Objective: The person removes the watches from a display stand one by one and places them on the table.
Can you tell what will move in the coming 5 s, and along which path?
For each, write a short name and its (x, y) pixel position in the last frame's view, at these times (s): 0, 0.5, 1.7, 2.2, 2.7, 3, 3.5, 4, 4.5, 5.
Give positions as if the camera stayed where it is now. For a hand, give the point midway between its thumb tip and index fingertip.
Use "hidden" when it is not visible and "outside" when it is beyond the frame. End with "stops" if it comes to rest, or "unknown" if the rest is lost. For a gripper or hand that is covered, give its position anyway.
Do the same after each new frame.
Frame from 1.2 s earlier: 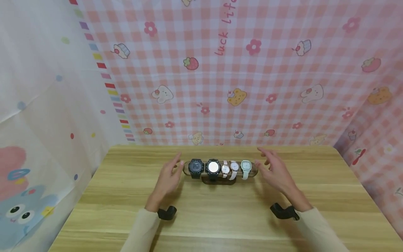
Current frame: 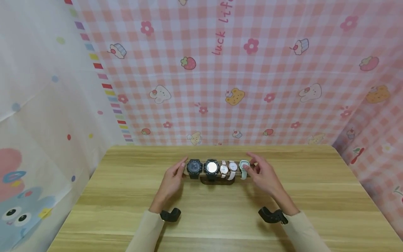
mint green digital watch: (244, 168) (244, 168) (248, 169) (250, 168) (253, 168) (257, 170) (263, 178) (265, 185) (259, 195) (257, 201)
right hand: (241, 158) (240, 160) (243, 160) (245, 160) (248, 160) (252, 162) (257, 169) (257, 177) (251, 188) (249, 193)

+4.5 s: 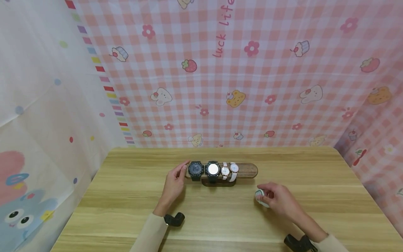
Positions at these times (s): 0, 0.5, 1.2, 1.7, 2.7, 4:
mint green digital watch: (261, 197) (258, 203) (255, 205) (254, 205) (258, 206) (258, 206)
right hand: (253, 190) (250, 195) (246, 199) (245, 197) (238, 167) (229, 165)

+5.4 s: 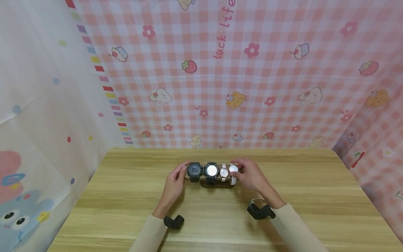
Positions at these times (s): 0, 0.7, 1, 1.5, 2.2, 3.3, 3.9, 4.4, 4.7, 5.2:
round watch with white strap: (234, 172) (239, 171) (242, 172) (246, 171) (252, 170) (259, 172) (266, 173) (265, 175) (261, 179) (251, 187)
right hand: (228, 166) (233, 165) (237, 165) (240, 165) (245, 165) (252, 165) (258, 167) (257, 170) (253, 175) (244, 183)

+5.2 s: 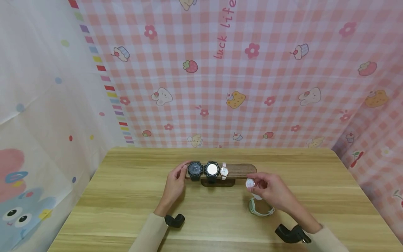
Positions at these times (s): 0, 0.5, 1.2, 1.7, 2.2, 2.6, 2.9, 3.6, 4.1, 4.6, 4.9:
round watch with white strap: (251, 185) (243, 191) (237, 196) (232, 201) (230, 203) (228, 204) (227, 205) (227, 206) (226, 206) (234, 209) (234, 209)
right hand: (244, 181) (237, 186) (230, 191) (227, 196) (224, 199) (223, 200) (222, 202) (221, 203) (221, 203) (223, 197) (224, 188)

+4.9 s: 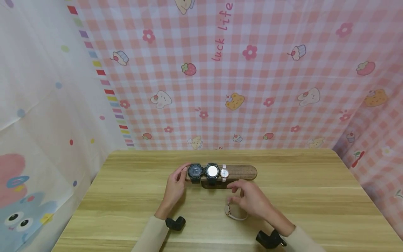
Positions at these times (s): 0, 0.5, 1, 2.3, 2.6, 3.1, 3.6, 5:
rose gold watch with pink strap: (224, 174) (224, 174) (225, 173) (225, 172) (225, 172) (228, 171) (232, 171) (247, 172)
right hand: (225, 190) (226, 171) (220, 169) (218, 170) (219, 171) (222, 170) (226, 170) (240, 168)

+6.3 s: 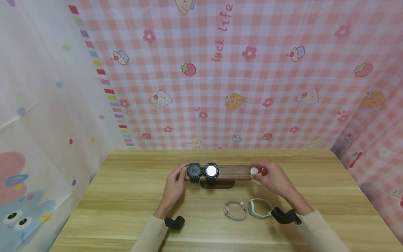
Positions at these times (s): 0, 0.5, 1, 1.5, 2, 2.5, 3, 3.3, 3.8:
rose gold watch with pink strap: (254, 172) (249, 174) (239, 178) (228, 185) (216, 194) (212, 200) (210, 203) (210, 205) (208, 207)
right hand: (247, 168) (242, 171) (232, 176) (221, 183) (211, 191) (207, 197) (206, 200) (205, 201) (204, 206)

